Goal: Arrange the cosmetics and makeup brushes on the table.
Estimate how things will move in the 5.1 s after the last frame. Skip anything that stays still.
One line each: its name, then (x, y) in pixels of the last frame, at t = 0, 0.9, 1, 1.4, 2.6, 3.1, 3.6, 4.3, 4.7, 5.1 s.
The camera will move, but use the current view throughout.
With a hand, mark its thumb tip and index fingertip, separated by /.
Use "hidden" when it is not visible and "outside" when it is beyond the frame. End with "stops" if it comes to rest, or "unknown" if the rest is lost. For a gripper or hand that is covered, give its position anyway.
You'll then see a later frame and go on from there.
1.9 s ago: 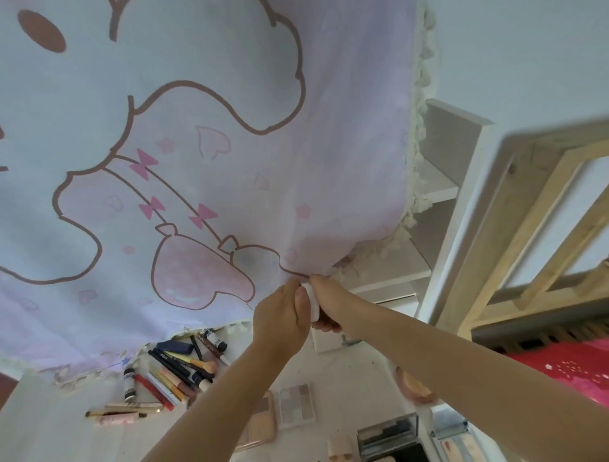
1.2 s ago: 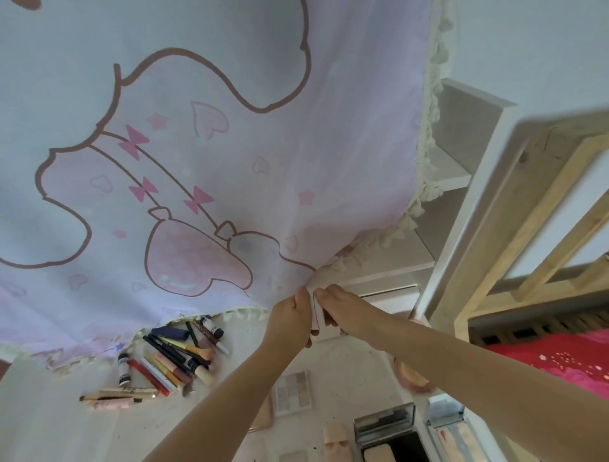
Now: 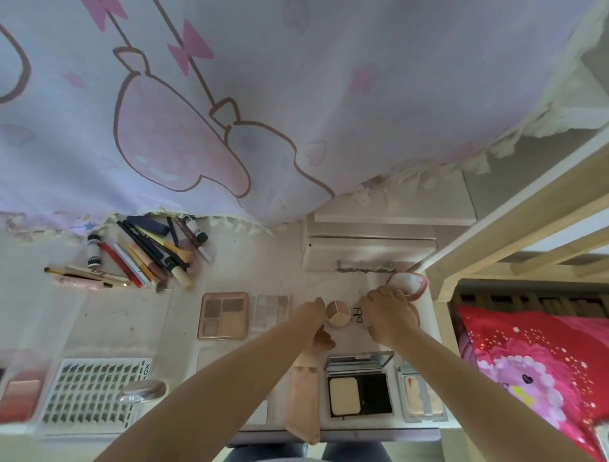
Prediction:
white nine-pan eyeshadow palette: (270, 312) (264, 304) (267, 293) (302, 286) (283, 310) (300, 319) (299, 322) (297, 328) stops
pink-lidded four-pan contour palette: (224, 315) (224, 315) (224, 315) (224, 315) (224, 315) (224, 315) (215, 318) (225, 301) (270, 283) (313, 312)
left hand: (322, 303)/(328, 326) (250, 314)/(234, 286) (260, 315)/(251, 270) (292, 317)/(291, 259) (261, 306)/(250, 271) (288, 329)/(284, 319) (205, 297)/(198, 288) (195, 316)/(188, 293) (247, 316)/(246, 234) (298, 314)/(301, 287)
right hand: (371, 319)/(361, 298) (264, 331)/(260, 299) (268, 326)/(260, 292) (306, 318)/(296, 284) (310, 251)/(309, 252) (316, 272)/(315, 276) (254, 319)/(251, 293) (236, 330)/(231, 298) (284, 324)/(273, 283) (309, 277)/(298, 271)

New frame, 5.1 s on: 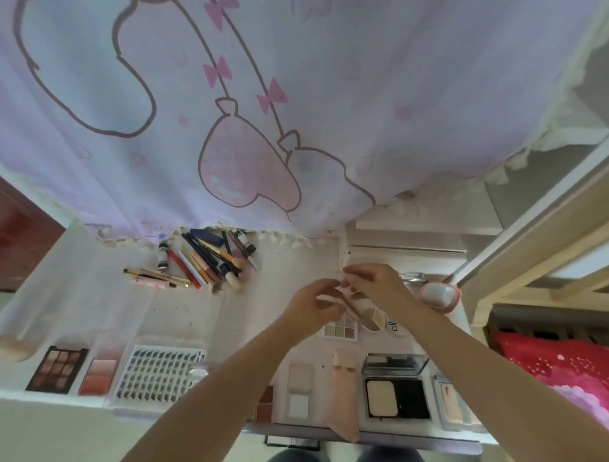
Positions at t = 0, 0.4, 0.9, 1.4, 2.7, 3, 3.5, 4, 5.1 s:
white nine-pan eyeshadow palette: (341, 327) (341, 327) (341, 327) (341, 327) (327, 311) (327, 315) (338, 334) stops
pink-lidded four-pan contour palette: (354, 309) (328, 338) (327, 337) (324, 332) (292, 294) (292, 294) (292, 294) (292, 301) (297, 298)
left hand: (341, 310)/(343, 287) (307, 318)/(299, 311) (314, 363)/(313, 324) (314, 359)/(308, 323) (305, 322)/(304, 301) (315, 327)/(322, 307) (324, 346)/(322, 331) (278, 319)/(282, 302) (291, 323)/(290, 295)
right hand: (349, 278)/(340, 272) (359, 309)/(357, 307) (345, 335)/(340, 327) (344, 316)/(342, 309) (324, 330)/(321, 309) (329, 328)/(323, 309) (353, 288)/(343, 283) (325, 301)/(325, 298) (331, 324)/(325, 289)

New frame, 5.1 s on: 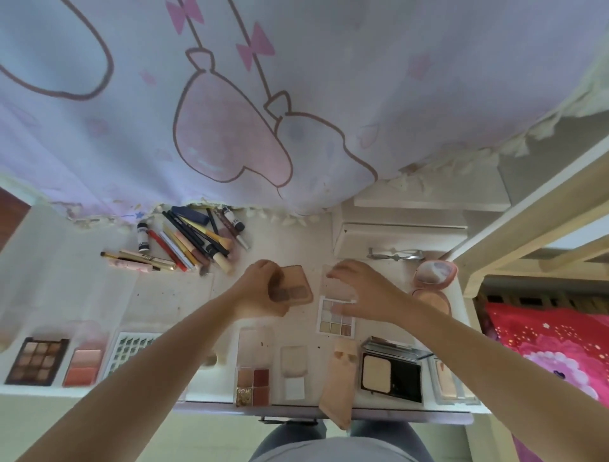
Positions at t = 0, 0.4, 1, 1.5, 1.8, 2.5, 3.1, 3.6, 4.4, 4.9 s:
pink-lidded four-pan contour palette: (291, 285) (286, 272) (291, 252) (285, 244) (287, 254) (294, 282) (285, 299) (288, 304) (279, 303) (279, 303)
left hand: (285, 307)/(282, 277) (301, 300)/(286, 246) (291, 281)/(286, 234) (270, 250)/(276, 231) (279, 253)/(275, 236) (292, 309)/(277, 245) (282, 320)/(278, 287) (276, 323)/(269, 298) (183, 274)/(177, 255) (141, 266)/(150, 244)
right hand: (327, 307)/(320, 271) (303, 299)/(295, 261) (311, 286)/(304, 247) (320, 258)/(314, 241) (312, 271)/(312, 251) (303, 311)/(301, 280) (310, 253)/(306, 262) (306, 250)/(306, 271) (259, 252)/(262, 253) (208, 252)/(228, 241)

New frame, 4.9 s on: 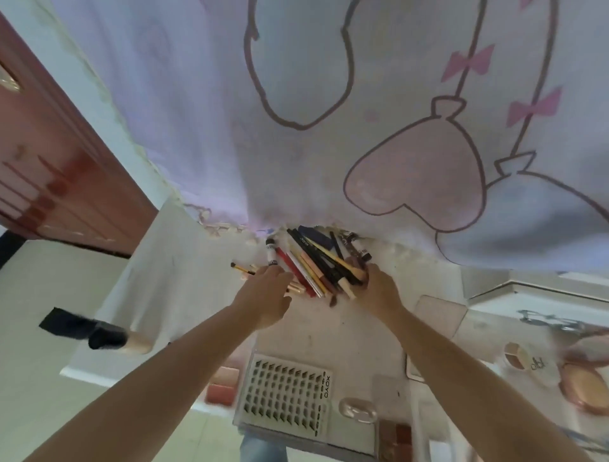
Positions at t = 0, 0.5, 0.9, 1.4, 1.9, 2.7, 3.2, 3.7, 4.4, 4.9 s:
rose lip gloss with pink cap: (362, 277) (373, 286) (376, 191) outside outside hidden outside outside outside (294, 53)
left hand: (291, 292)/(294, 269) (319, 285)/(327, 256) (372, 192)/(360, 173) outside outside outside outside outside outside (293, 90)/(287, 87)
right hand: (344, 283)/(360, 273) (392, 273)/(391, 283) (399, 151)/(373, 184) outside unknown

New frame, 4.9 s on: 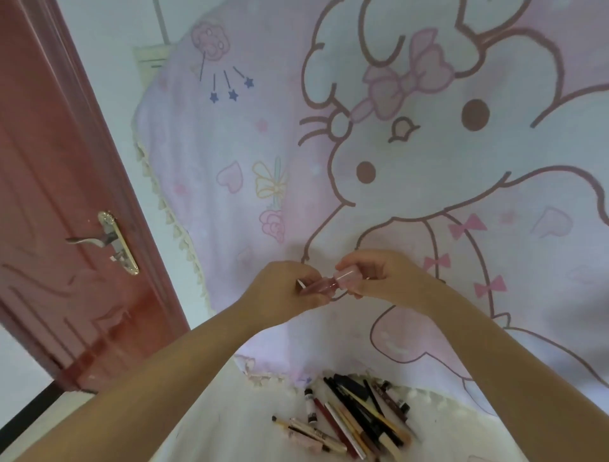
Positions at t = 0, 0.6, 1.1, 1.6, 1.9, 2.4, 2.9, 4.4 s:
rose lip gloss with pink cap: (332, 283) (249, 346) (231, 378) (243, 384) stops
pale makeup stick with black ends: (310, 407) (310, 407) (310, 407) (310, 409) (306, 399) (270, 312) (289, 280) (248, 282)
left hand: (331, 296)/(327, 293) (247, 358)/(248, 356) (236, 388)/(236, 382) (243, 394)/(246, 389) (235, 394)/(239, 361) (266, 321)/(271, 320) (279, 277)/(275, 285) (228, 255)/(229, 279)
right hand: (345, 286)/(335, 274) (250, 347)/(246, 331) (270, 424)/(271, 413) (303, 418)/(314, 418) (309, 404)/(312, 404) (274, 324)/(271, 322) (303, 259)/(300, 284) (268, 260)/(252, 293)

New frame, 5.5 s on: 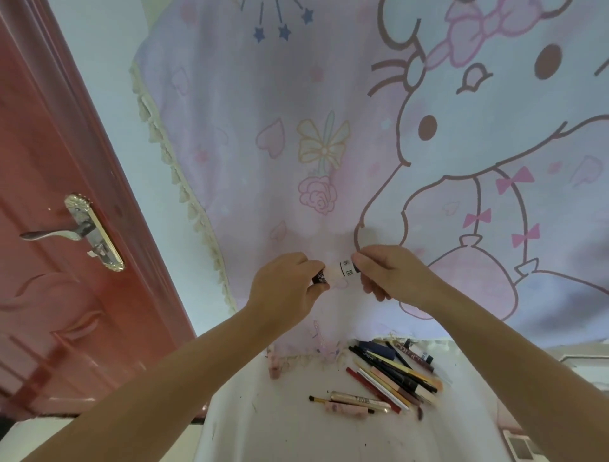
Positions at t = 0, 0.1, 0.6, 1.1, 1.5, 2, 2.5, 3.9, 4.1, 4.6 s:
pale makeup stick with black ends: (336, 272) (333, 277) (321, 294) (300, 320) (260, 371) (271, 390) stops
slim pale pink cosmetic tube: (346, 409) (346, 409) (346, 409) (346, 409) (346, 409) (344, 416) (328, 400) (348, 335) (345, 343) (312, 356)
left hand: (330, 276)/(324, 261) (327, 279)/(321, 266) (316, 297)/(312, 284) (295, 330)/(298, 319) (263, 384)/(263, 378) (274, 392)/(274, 386) (267, 389)/(258, 369) (324, 328)/(329, 329) (327, 340)/(338, 340) (312, 350)/(302, 354)
right hand: (348, 259)/(347, 274) (353, 276)/(335, 271) (327, 298)/(321, 272) (305, 316)/(293, 293) (341, 388)/(338, 388) (350, 416)/(351, 409) (341, 410)/(342, 404) (371, 335)/(361, 329) (364, 342)/(354, 337) (349, 359)/(345, 353)

